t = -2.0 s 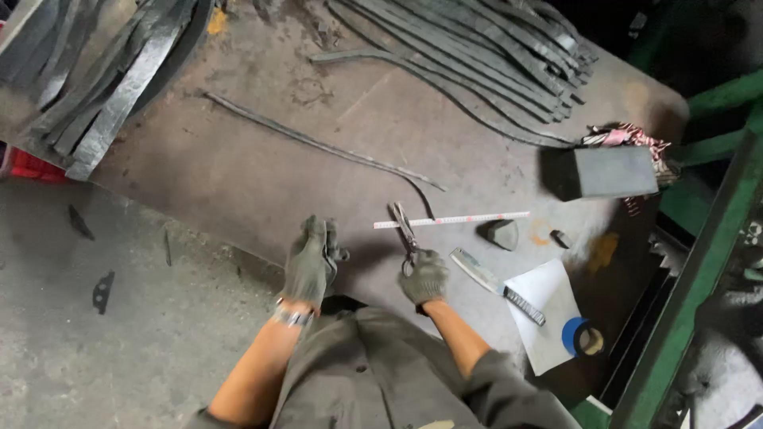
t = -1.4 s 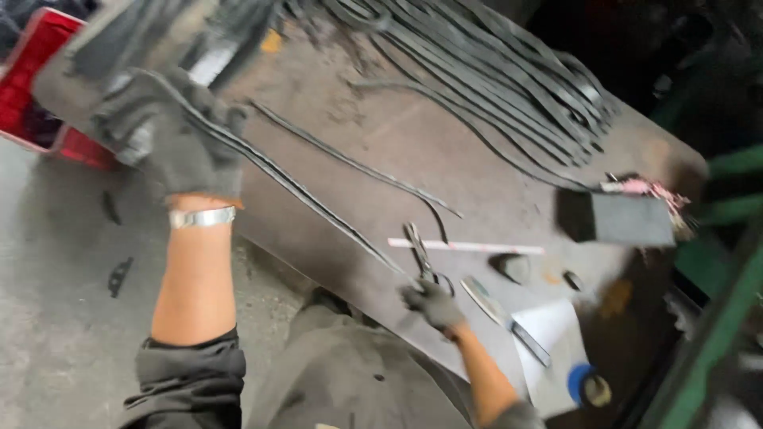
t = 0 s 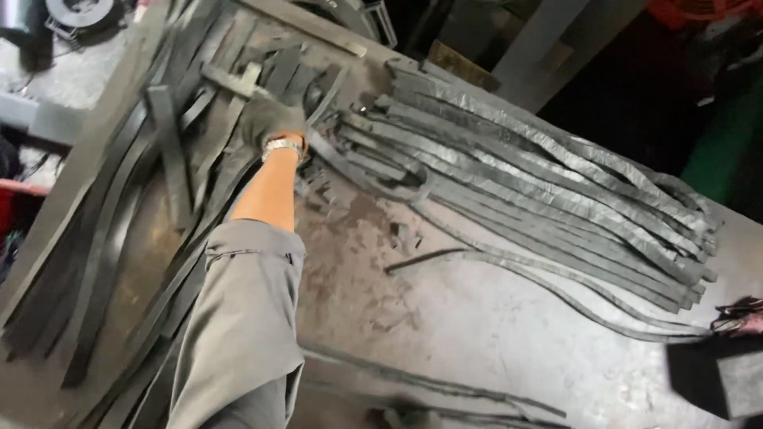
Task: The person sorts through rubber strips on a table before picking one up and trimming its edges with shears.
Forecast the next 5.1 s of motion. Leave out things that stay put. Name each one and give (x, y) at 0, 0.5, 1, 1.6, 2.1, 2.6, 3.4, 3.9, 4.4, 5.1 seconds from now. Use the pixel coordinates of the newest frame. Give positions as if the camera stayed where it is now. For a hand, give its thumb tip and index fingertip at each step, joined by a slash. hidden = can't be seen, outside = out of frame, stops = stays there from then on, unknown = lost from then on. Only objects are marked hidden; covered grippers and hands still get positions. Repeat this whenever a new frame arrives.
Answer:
wide wavy rubber strip: (340, 161) (366, 143) (479, 184) (475, 216) stops
wide flat rubber strip: hidden hidden (270, 218) (270, 218) (252, 221) (231, 238) (229, 237) (370, 280) (387, 261) (397, 291)
left hand: (294, 97)/(265, 96) (326, 54)/(330, 50) (571, 196)/(575, 162) (209, 320)/(186, 329) (171, 322)/(151, 339) (100, 346)/(111, 346) outside outside outside (391, 297)/(404, 307)

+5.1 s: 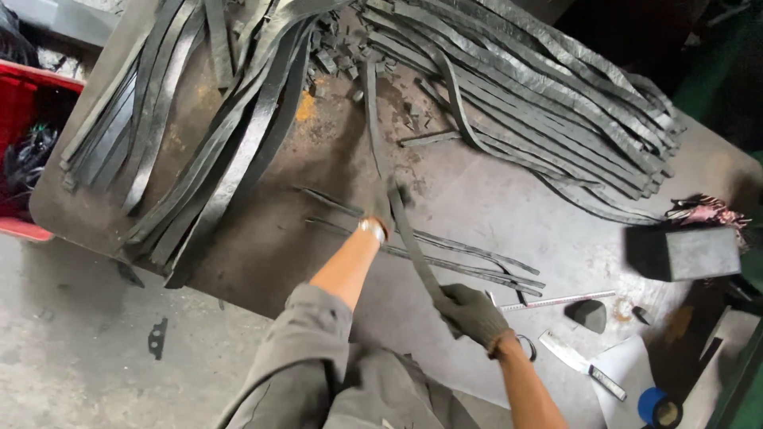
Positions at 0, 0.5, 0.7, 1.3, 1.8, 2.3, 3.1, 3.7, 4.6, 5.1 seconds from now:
metal shears with black handles: (515, 336) (515, 336) (515, 336) (515, 336) (515, 336) (515, 336) (515, 336) (515, 336) (515, 336) (473, 315)
wide wavy rubber strip: (465, 129) (465, 129) (465, 129) (465, 129) (495, 119) (480, 116) (480, 116) (480, 116) hidden hidden
wide flat rubber strip: (391, 197) (432, 189) (434, 173) (422, 161) (416, 187) stops
narrow rubber strip: (542, 174) (542, 174) (542, 174) (542, 174) (542, 174) (534, 156) (540, 157) (397, 301) (281, 312) (325, 302)
left hand: (384, 172)/(394, 182) (362, 114)/(368, 120) (359, 110)/(363, 116) (434, 123)/(428, 108) (436, 124)/(428, 120) (434, 118)/(432, 108) (466, 167)/(453, 166) (348, 231)/(365, 234) (374, 370)/(376, 366) (428, 376)/(431, 375)
right hand: (435, 297)/(438, 294) (537, 259)/(541, 269) (547, 229)/(546, 235) (546, 173)/(569, 165) (586, 150)/(591, 161) (576, 177)/(588, 171) (584, 192)/(596, 194) (473, 404)/(472, 407) (423, 401)/(428, 393) (462, 359)/(489, 351)

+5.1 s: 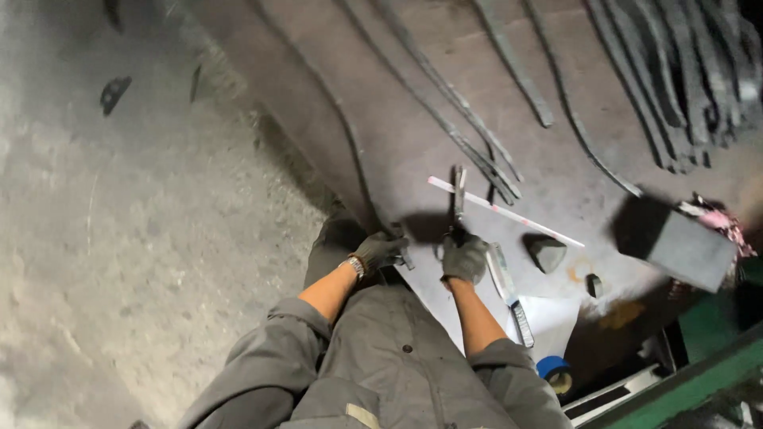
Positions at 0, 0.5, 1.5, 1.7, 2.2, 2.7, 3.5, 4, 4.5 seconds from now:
metal shears with black handles: (458, 214) (458, 211) (443, 250) (439, 267) (441, 271) (423, 259) (416, 262) (416, 263) (414, 268)
narrow rubber strip: (340, 113) (324, 105) (320, 116) (325, 129) (347, 169) (351, 181) (350, 182) (355, 182) (353, 187)
left hand: (404, 238)/(404, 240) (408, 238)/(396, 240) (400, 229)/(393, 233) (393, 235)/(394, 235) (393, 230)/(388, 228) (391, 227)/(388, 224) (387, 227)/(385, 222) (388, 230)/(387, 232) (398, 232)/(391, 237)
right hand: (445, 238)/(472, 242) (444, 240)/(464, 241) (430, 277)/(440, 290) (428, 299)/(438, 292) (436, 284)/(437, 300) (416, 279)/(423, 287) (410, 282)/(418, 288) (402, 294)/(409, 286) (402, 293)/(418, 294)

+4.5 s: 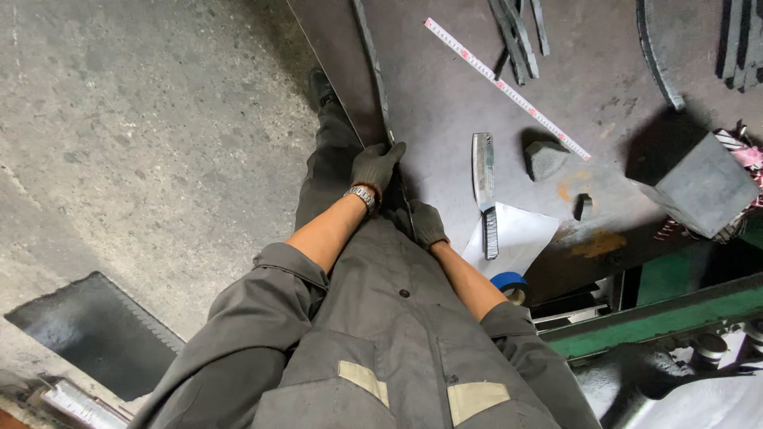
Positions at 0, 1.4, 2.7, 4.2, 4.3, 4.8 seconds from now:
metal shears with black handles: (403, 186) (405, 191) (401, 169) stops
narrow rubber strip: (377, 74) (382, 73) (373, 68) (370, 58) (367, 55) (371, 50)
left hand: (403, 145)/(391, 149) (398, 149)/(384, 151) (391, 148)/(385, 143) (377, 117)/(397, 116) (379, 122)/(396, 117) (384, 125)/(403, 122)
right hand: (392, 212)/(407, 215) (395, 210)/(408, 220) (388, 184)/(407, 196) (390, 211)/(404, 210) (389, 209)/(396, 201) (397, 212)/(404, 208)

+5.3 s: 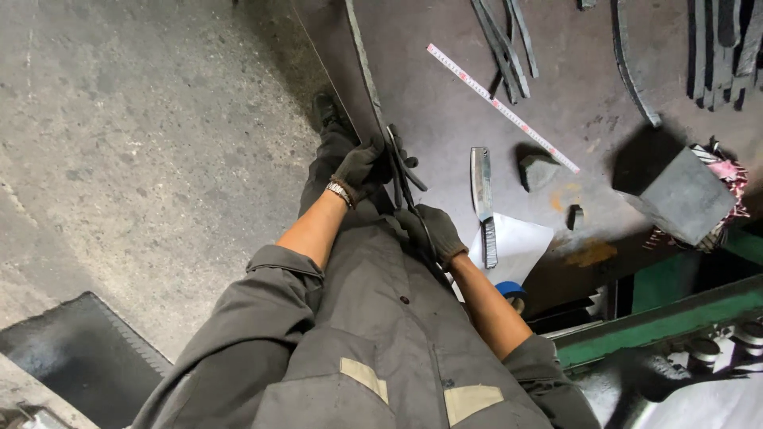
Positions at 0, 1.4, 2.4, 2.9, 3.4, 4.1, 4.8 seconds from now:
right hand: (402, 226)/(401, 221) (399, 225)/(397, 215) (392, 224)/(394, 213) (400, 209)/(409, 212) (391, 202)/(405, 214) (397, 210)/(415, 218) (401, 228)/(409, 224)

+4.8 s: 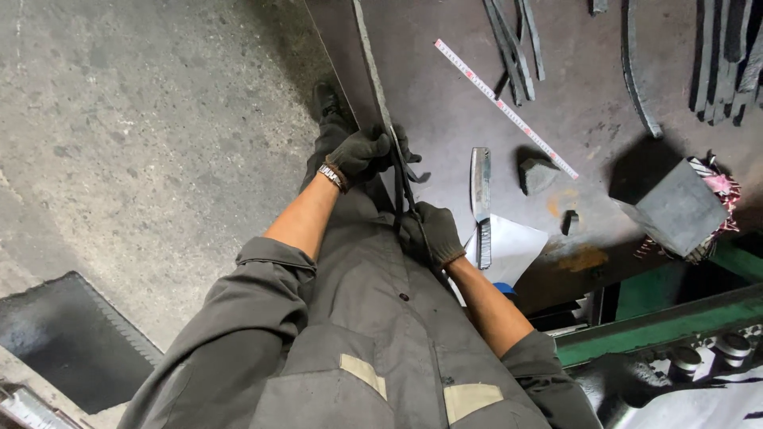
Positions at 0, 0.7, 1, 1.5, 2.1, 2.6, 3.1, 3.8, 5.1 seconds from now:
left hand: (384, 140)/(403, 138) (382, 139)/(400, 137) (384, 139)/(400, 137) (381, 126)/(399, 124) (380, 135)/(400, 131) (381, 125)/(399, 120) (378, 142)/(391, 140) (389, 146)/(396, 140) (379, 138)/(391, 134)
right hand: (400, 231)/(409, 227) (392, 214)/(402, 208) (393, 207)/(412, 220) (395, 225)/(400, 215) (396, 205)/(413, 218) (399, 226)/(406, 222) (396, 213)/(417, 221) (399, 216)/(418, 224) (396, 230)/(391, 215)

